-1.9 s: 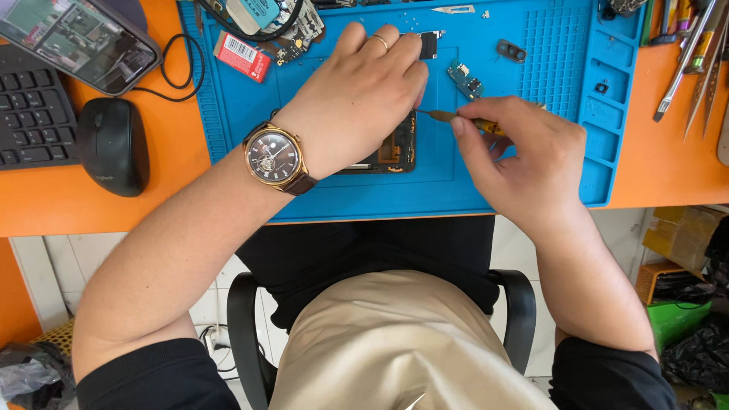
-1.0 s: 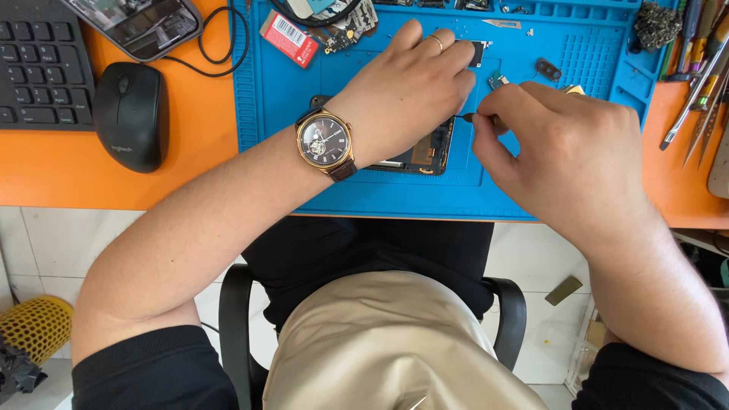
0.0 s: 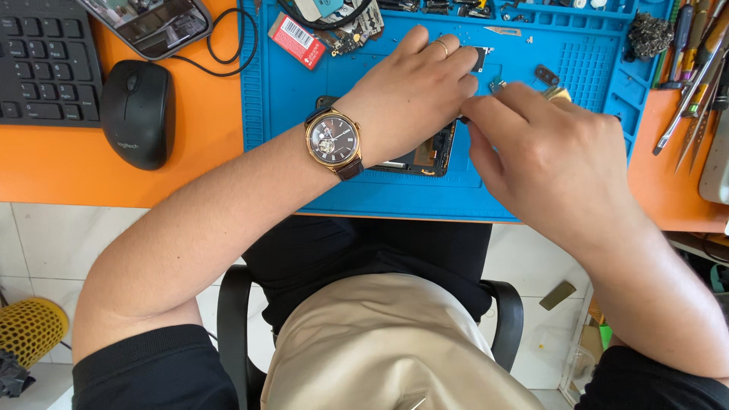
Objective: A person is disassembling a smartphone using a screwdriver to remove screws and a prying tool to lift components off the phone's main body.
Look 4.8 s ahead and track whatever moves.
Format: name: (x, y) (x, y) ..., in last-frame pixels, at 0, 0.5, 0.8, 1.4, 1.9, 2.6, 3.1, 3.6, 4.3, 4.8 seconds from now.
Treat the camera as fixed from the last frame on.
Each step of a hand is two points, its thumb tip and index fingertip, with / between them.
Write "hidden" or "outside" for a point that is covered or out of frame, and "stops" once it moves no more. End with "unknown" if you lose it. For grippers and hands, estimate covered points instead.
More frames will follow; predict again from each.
opened black smartphone: (388, 139) (388, 138) (388, 139) (391, 139) (389, 139) (389, 139) (385, 137) (398, 148) (437, 70) (417, 18)
yellow-handled precision screwdriver: (467, 120) (477, 124) (552, 137) (538, 152) (542, 156) (542, 159) (549, 157) (617, 17) (626, 12) (535, 51)
left hand: (453, 92)/(453, 98) (445, 90)/(443, 103) (445, 89)/(446, 103) (445, 95)/(444, 112) (445, 98)/(447, 114) (399, 69)/(396, 76) (410, 176)/(435, 106) (414, 196)/(420, 121) (435, 88)/(433, 25) (415, 42)/outside
right hand: (499, 125)/(483, 126) (497, 130)/(490, 137) (544, 133)/(544, 141) (530, 150)/(536, 152) (531, 157)/(539, 157) (537, 156)/(545, 155) (555, 148)/(560, 151) outside outside/(605, 24) (504, 61)/(494, 53)

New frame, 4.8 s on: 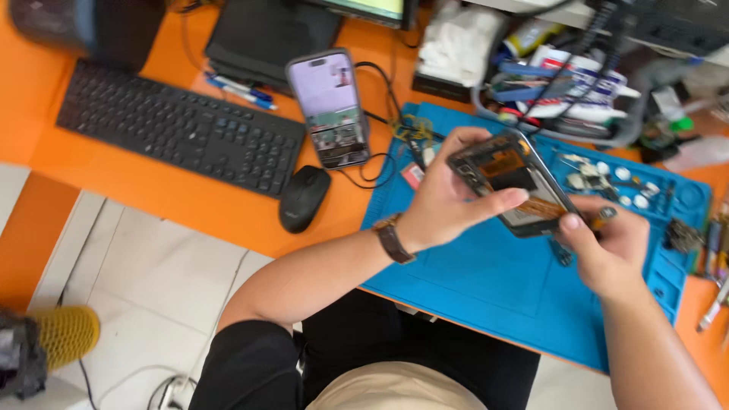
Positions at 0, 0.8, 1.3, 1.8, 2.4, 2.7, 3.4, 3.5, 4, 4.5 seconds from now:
opened black smartphone: (513, 184) (474, 277) (478, 261) stops
yellow-handled precision screwdriver: (592, 220) (618, 195) outside (565, 307) (492, 331) (488, 318) (549, 297) (547, 297) (529, 281) (508, 237)
left hand: (517, 201)/(495, 147) (485, 272)/(476, 266) (504, 173)/(483, 176) (526, 229)/(496, 223) (514, 186)/(489, 191) (525, 203)/(496, 207) (517, 214)/(494, 211) (517, 214)/(495, 211) (521, 215)/(494, 214) (511, 224)/(495, 222)
right hand: (568, 221)/(559, 213) (604, 201)/(566, 210) outside (543, 303)/(545, 300) (472, 328)/(468, 326) (468, 314)/(467, 310) (530, 290)/(538, 291) (525, 288)/(535, 292) (516, 279)/(520, 268) (507, 261)/(524, 277)

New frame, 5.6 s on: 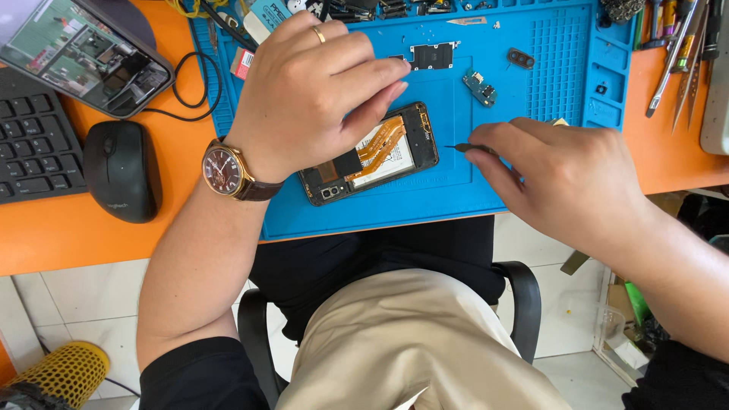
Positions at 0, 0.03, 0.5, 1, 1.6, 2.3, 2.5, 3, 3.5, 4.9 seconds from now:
yellow-handled precision screwdriver: (484, 150) (484, 151) (438, 147) hidden hidden (548, 118) (548, 122) (561, 108) (592, 116) (536, 113)
left hand: (405, 85)/(399, 77) (404, 84)/(399, 76) (396, 127)/(423, 42) (393, 125)/(413, 51) (407, 144)/(407, 131) (349, 96)/(346, 90) (343, 92)/(342, 78) (418, 156)/(418, 117) (427, 168)/(421, 134) (304, 163)/(273, 158)
right hand: (476, 154)/(481, 149) (474, 152)/(482, 150) (445, 152)/(461, 154) (471, 148)/(442, 157) (446, 153)/(449, 156) (541, 116)/(552, 122) (547, 123)/(561, 125) (556, 110)/(563, 114) (576, 120)/(585, 124) (535, 106)/(546, 104)

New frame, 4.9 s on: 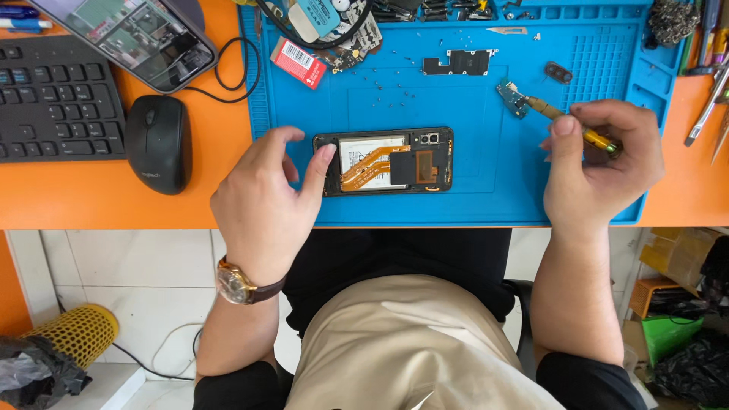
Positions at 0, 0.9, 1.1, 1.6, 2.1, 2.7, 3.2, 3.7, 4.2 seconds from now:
opened black smartphone: (383, 162) (390, 158) (393, 150) (391, 142) (386, 139) (392, 146) (339, 204) (230, 215) (258, 194)
yellow-handled precision screwdriver: (569, 125) (720, 156) (715, 151) (699, 135) stops
left hand: (329, 153)/(299, 145) (385, 202)/(388, 157) (383, 192)/(373, 153) (371, 154)/(366, 142) (373, 152)/(368, 140) (367, 169)/(371, 145) (340, 222)/(322, 205) (236, 240)/(198, 207) (238, 213)/(222, 176)
right hand: (569, 118)/(581, 118) (714, 131)/(709, 102) (702, 123)/(699, 106) (540, 153)/(501, 145) (471, 134)/(452, 142) (483, 149)/(474, 172) unknown

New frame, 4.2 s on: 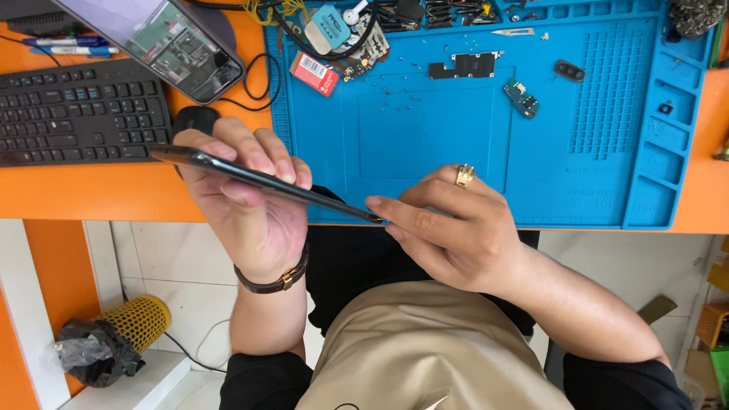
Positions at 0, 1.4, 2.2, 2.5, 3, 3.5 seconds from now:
opened black smartphone: (268, 184) (402, 178) (322, 141) (337, 149) (265, 158) (281, 173)
small translucent needle-tip bottle: hidden hidden hidden hidden (439, 235) (422, 245)
left hand: (238, 194)/(231, 165) (385, 208)/(369, 167) (304, 143)/(303, 96) (328, 163)/(310, 123) (244, 158)/(256, 125) (270, 180)/(276, 148)
right hand: (391, 224)/(375, 209) (409, 217)/(417, 225) (397, 220)/(388, 218) (397, 218)/(389, 210) (418, 237)/(405, 218) (409, 245)/(394, 239)

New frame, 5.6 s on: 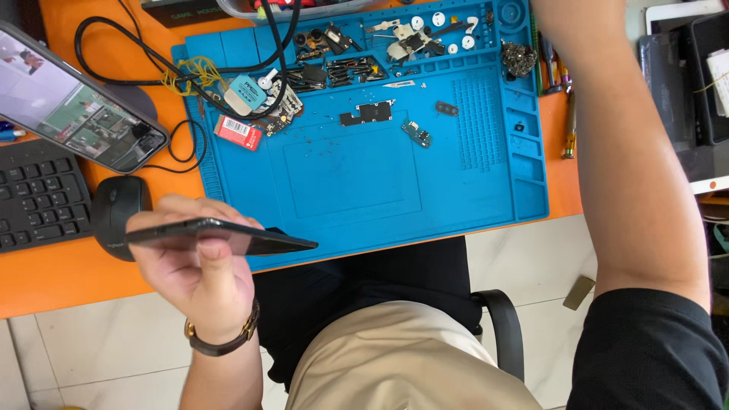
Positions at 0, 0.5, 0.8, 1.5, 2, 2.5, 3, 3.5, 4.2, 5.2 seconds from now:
opened black smartphone: (222, 237) (264, 193) (285, 192) (289, 193) (267, 206) (270, 205) (282, 206) (298, 194) (347, 224) (329, 219)
left hand: (213, 247)/(190, 228) (266, 187)/(245, 170) (293, 186)/(277, 181) (294, 191)/(281, 182) (274, 203)/(263, 192) (245, 188)/(241, 170) (261, 189)/(252, 169) (296, 189)/(285, 178) (357, 235)/(345, 222) (377, 206)/(364, 220)

